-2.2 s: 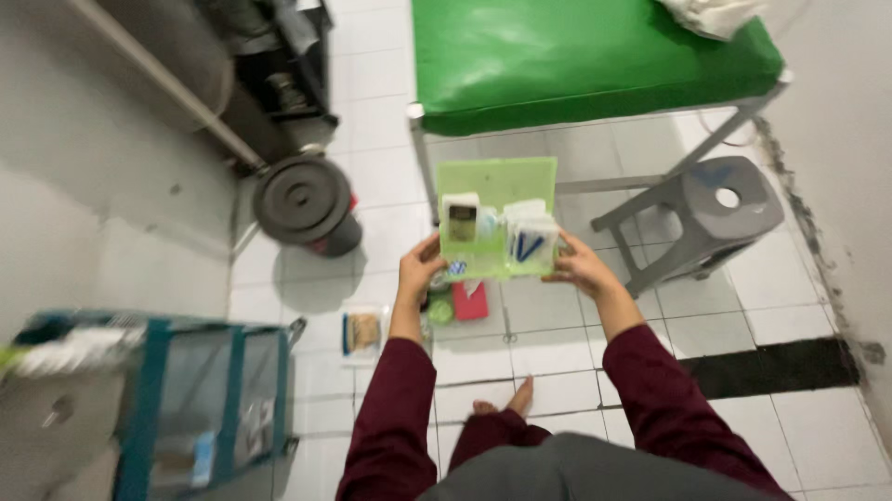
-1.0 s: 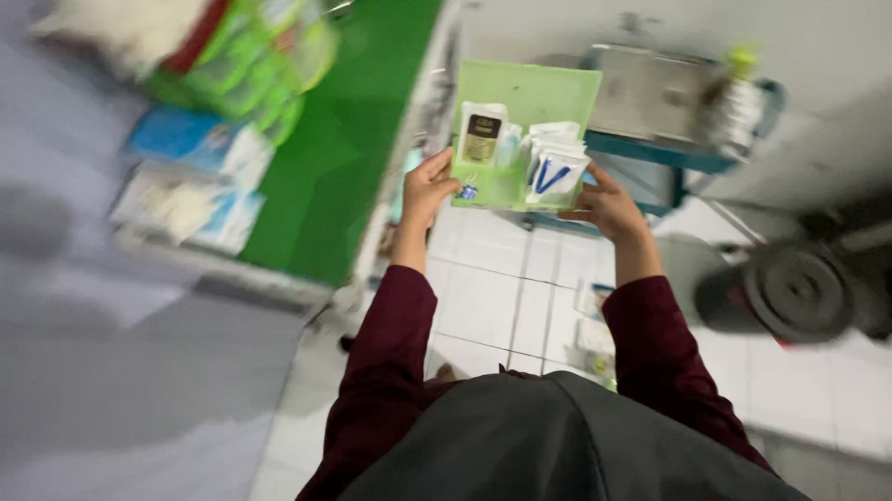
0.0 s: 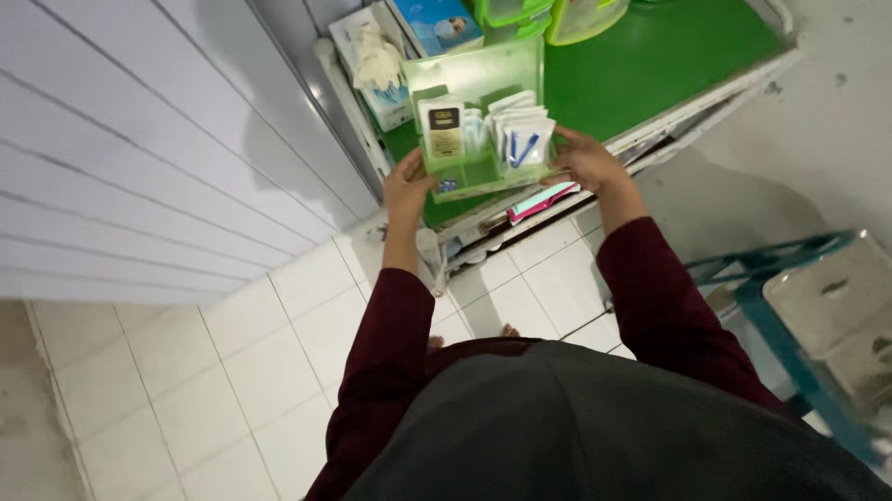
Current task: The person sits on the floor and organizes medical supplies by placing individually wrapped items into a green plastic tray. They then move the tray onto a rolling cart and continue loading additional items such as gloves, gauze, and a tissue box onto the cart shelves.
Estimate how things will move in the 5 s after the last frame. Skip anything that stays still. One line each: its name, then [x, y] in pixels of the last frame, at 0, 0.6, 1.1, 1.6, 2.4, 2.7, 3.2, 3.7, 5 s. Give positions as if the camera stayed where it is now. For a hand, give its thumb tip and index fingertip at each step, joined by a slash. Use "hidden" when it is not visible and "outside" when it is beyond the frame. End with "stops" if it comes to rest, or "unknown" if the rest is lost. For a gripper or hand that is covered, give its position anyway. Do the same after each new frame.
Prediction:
green plastic tray of wrapped supplies: [481, 125] [509, 105] [520, 132] [642, 180] [671, 193] [701, 277] [687, 351] [682, 378] [685, 366]
left hand: [444, 174]/[426, 141] [469, 156]/[460, 117] [476, 176]/[463, 139] [589, 187]/[621, 129] [591, 191]/[636, 138] [622, 251]/[683, 212] [619, 311]/[677, 284] [628, 336]/[684, 320] [634, 326]/[684, 313]
right hand: [558, 165]/[553, 124] [579, 151]/[578, 118] [591, 179]/[596, 150] [681, 270]/[711, 249] [686, 295]/[717, 269] [681, 376]/[718, 361] [655, 441]/[690, 434] [645, 450]/[675, 448] [651, 431]/[679, 429]

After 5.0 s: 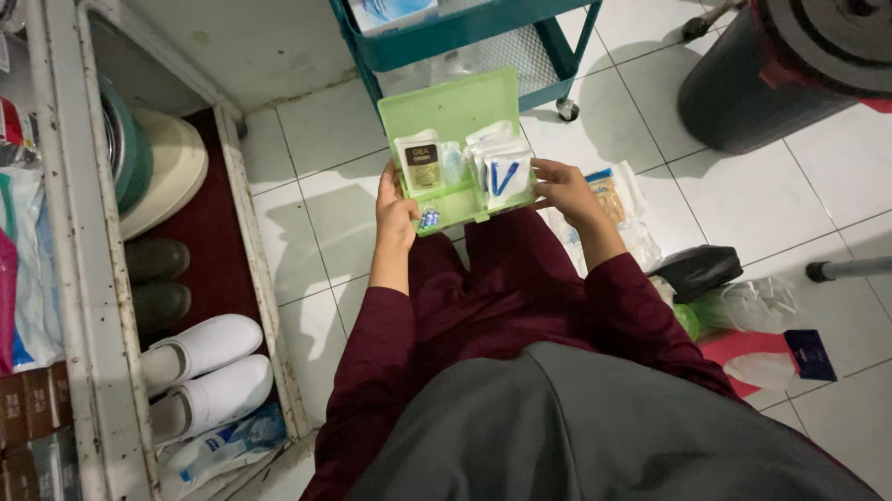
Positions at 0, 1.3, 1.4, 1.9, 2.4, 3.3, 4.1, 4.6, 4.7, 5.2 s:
green plastic tray of wrapped supplies: [457, 153] outside outside [494, 16] [484, 20] [480, 18] hidden hidden hidden hidden
left hand: [416, 206]/[397, 155] [441, 15]/outside [443, 9]/outside [422, 24]/[407, 10] [415, 18]/[399, 1] outside [501, 60]/[502, 28] [565, 203]/[564, 197] [569, 225]/[572, 220] [618, 297]/[644, 294]
right hand: [536, 188]/[528, 161] outside outside outside [535, 21]/[555, 1] [519, 39]/outside [507, 40]/[504, 11] [559, 207]/[565, 187] [573, 231]/[578, 212] [662, 364]/[670, 354]

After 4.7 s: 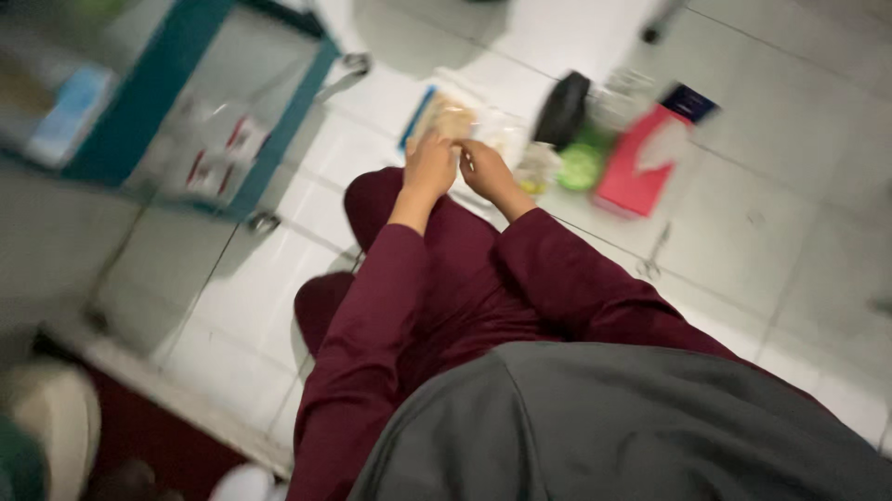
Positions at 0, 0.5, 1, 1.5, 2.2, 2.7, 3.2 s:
left hand: [454, 151]/[453, 144] [536, 175]/[553, 156] [488, 139]/[488, 126] [449, 151]/[445, 140] [419, 159]/[411, 153] [408, 159]/[411, 152] [429, 143]/[437, 141]
right hand: [459, 153]/[449, 135] [607, 197]/[607, 185] [581, 215]/[581, 203] [594, 157]/[595, 144] [562, 174]/[564, 171] [525, 211]/[546, 168] [527, 217]/[575, 167]

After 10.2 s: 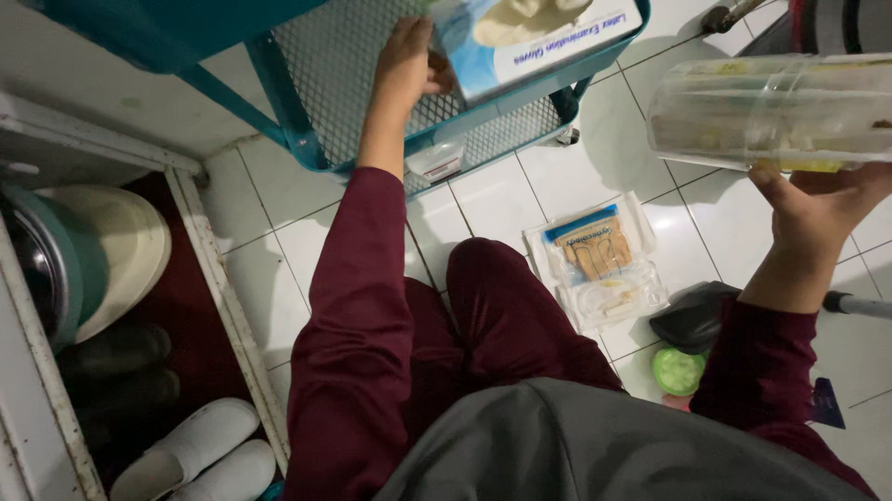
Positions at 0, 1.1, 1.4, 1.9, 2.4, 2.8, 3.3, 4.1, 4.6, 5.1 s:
tall clear plastic jar of supplies: [771, 111] [495, 48] hidden hidden hidden outside hidden hidden hidden hidden
left hand: [419, 23]/[425, 28] outside [400, 77]/[365, 36] [396, 24]/outside [400, 23]/outside [405, 22]/[396, 6] [410, 67]/[387, 21] [594, 209]/[613, 194] [560, 230]/[572, 220] [572, 242]/[579, 232]
right hand: [750, 172]/[839, 107] [510, 113]/[571, 29] unknown

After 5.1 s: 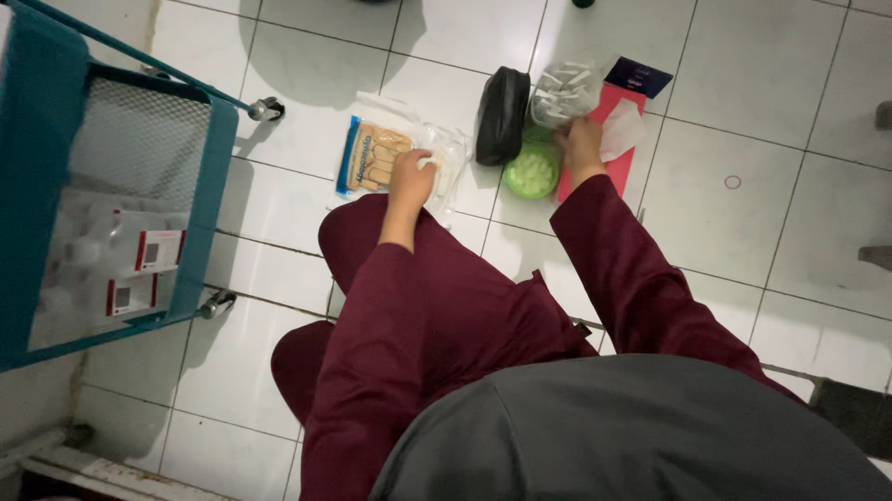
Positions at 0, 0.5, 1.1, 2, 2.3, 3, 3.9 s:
round container of white packets: [566, 95] [551, 115] [419, 105] [346, 110] [201, 167] [143, 309] [35, 282]
small green plastic cup: [541, 135] [546, 127] [551, 121] [570, 16] outside [55, 113] [17, 134]
left hand: [432, 161]/[431, 149] [522, 177]/[495, 102] [462, 158]/[380, 137] [431, 119]/[348, 96] [316, 155]/[212, 158] [286, 265]/[185, 284] [267, 239]/[131, 247]
right hand: [572, 101]/[565, 96] [582, 139]/[565, 135] [549, 139]/[546, 133] [583, 6]/[590, 7] outside [102, 105]/[96, 98] [62, 105]/[32, 94]

